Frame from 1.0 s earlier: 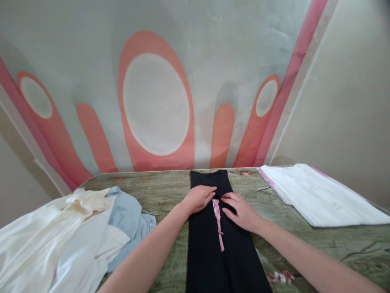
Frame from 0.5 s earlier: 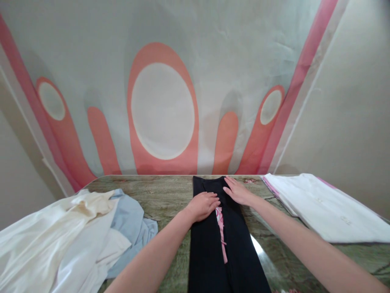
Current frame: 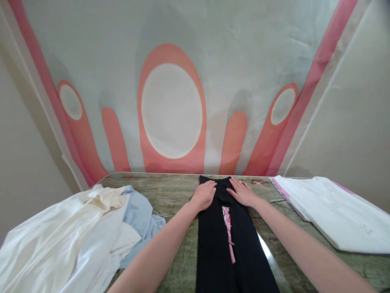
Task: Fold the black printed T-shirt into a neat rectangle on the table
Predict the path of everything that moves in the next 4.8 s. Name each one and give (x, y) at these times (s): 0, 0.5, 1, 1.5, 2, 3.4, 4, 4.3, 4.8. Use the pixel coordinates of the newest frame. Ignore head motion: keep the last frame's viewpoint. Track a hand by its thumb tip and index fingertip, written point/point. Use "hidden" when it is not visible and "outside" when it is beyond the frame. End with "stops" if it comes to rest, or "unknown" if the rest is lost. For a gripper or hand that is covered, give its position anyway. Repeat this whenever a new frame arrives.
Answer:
black T-shirt with pink print: (229, 233) (230, 235) (230, 242) (228, 240) (224, 237) (229, 237) (231, 243) stops
left hand: (218, 190)/(219, 185) (216, 190)/(211, 178) (227, 205)/(230, 195) (224, 197)/(225, 198) (213, 183)/(212, 180) (229, 228)/(228, 207) (227, 221)/(221, 202) (226, 206)/(219, 192) (221, 204)/(228, 196)

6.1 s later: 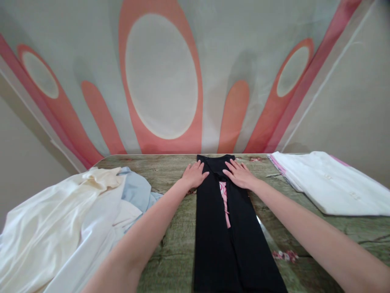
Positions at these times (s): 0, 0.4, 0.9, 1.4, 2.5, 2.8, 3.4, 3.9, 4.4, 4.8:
black T-shirt with pink print: (227, 216) (228, 213) (226, 207) (225, 208) (225, 209) (226, 208) (225, 209) (224, 211) (230, 210) (224, 190)
left hand: (209, 173)/(204, 164) (203, 161)/(195, 151) (200, 158)/(197, 147) (221, 208)/(223, 190) (220, 239)/(225, 210) (194, 240)/(209, 230) (200, 245)/(222, 233) (195, 254)/(231, 241) (213, 227)/(218, 236) (210, 165)/(212, 167)
right hand: (224, 171)/(226, 163) (230, 158)/(235, 153) (229, 157)/(232, 152) (231, 222)/(224, 200) (234, 209)/(223, 195) (272, 230)/(253, 225) (266, 232)/(244, 226) (266, 231)/(241, 229) (269, 229)/(261, 232) (241, 172)/(236, 172)

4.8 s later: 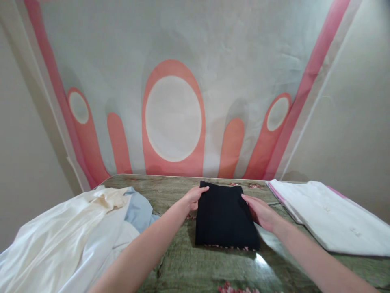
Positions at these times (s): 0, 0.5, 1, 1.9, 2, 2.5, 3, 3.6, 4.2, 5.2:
black T-shirt with pink print: (224, 216) (223, 215) (225, 214) (228, 212) (228, 212) (220, 209) (219, 210) (218, 210) (215, 209) (215, 207)
left hand: (211, 190)/(213, 191) (207, 192)/(208, 184) (205, 192)/(202, 180) (251, 250)/(254, 223) (248, 247)/(254, 226) (231, 220)/(233, 210) (207, 200)/(206, 189) (202, 199)/(202, 192) (252, 253)/(246, 229) (239, 241)/(236, 237)
right hand: (240, 199)/(236, 199) (238, 199)/(236, 192) (239, 197)/(238, 196) (242, 194)/(245, 191) (244, 194)/(246, 190) (245, 191)/(243, 189) (237, 188)/(238, 185) (236, 192)/(235, 187) (236, 194)/(239, 197) (238, 194)/(242, 199)

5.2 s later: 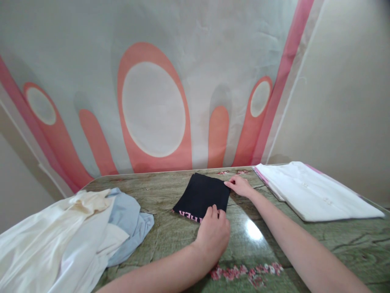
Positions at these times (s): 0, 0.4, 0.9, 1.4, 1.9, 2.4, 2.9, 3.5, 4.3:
black T-shirt with pink print: (204, 198) (209, 199) (210, 198) (212, 201) (213, 200) (213, 196) stops
left hand: (226, 227)/(223, 223) (238, 236)/(239, 231) (247, 251)/(243, 220) (224, 217)/(218, 197) (211, 207)/(206, 194) (192, 204)/(194, 198) (194, 217)/(196, 203) (206, 233)/(207, 209) (196, 182)/(195, 173)
right hand: (226, 182)/(230, 187) (227, 181)/(231, 184) (228, 179)/(232, 182) (219, 184)/(219, 180) (212, 191)/(211, 183) (214, 188)/(211, 182) unknown

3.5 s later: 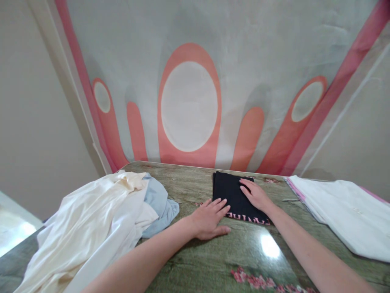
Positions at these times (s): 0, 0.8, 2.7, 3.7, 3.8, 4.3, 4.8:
black T-shirt with pink print: (238, 197) (236, 197) (243, 221) stops
left hand: (232, 231)/(232, 208) (220, 180)/(219, 171) (240, 250)/(250, 237) (228, 198)/(220, 185) (228, 198)/(221, 185) (227, 198)/(221, 185) (247, 231)/(252, 222)
right hand: (243, 186)/(240, 181) (255, 176)/(251, 174) (295, 256)/(283, 251) (230, 182)/(231, 184) (235, 180)/(235, 183) (277, 194)/(281, 186) (239, 179)/(238, 179)

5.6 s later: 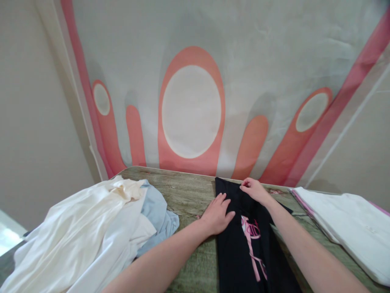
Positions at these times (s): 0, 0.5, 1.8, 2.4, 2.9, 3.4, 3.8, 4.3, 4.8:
left hand: (234, 213)/(232, 201) (239, 220)/(235, 205) (223, 181)/(222, 180) (216, 182)/(214, 181) (217, 180)/(217, 177) (228, 197)/(221, 185) (225, 194)/(220, 183) (223, 191)/(219, 181) (225, 188)/(222, 178)
right hand: (242, 187)/(242, 187) (244, 191)/(244, 189) (233, 189)/(232, 185) (234, 192)/(232, 186) (235, 191)/(233, 186) (237, 186)/(237, 185) (242, 187)/(240, 184) (227, 196)/(229, 187) (264, 191)/(265, 187)

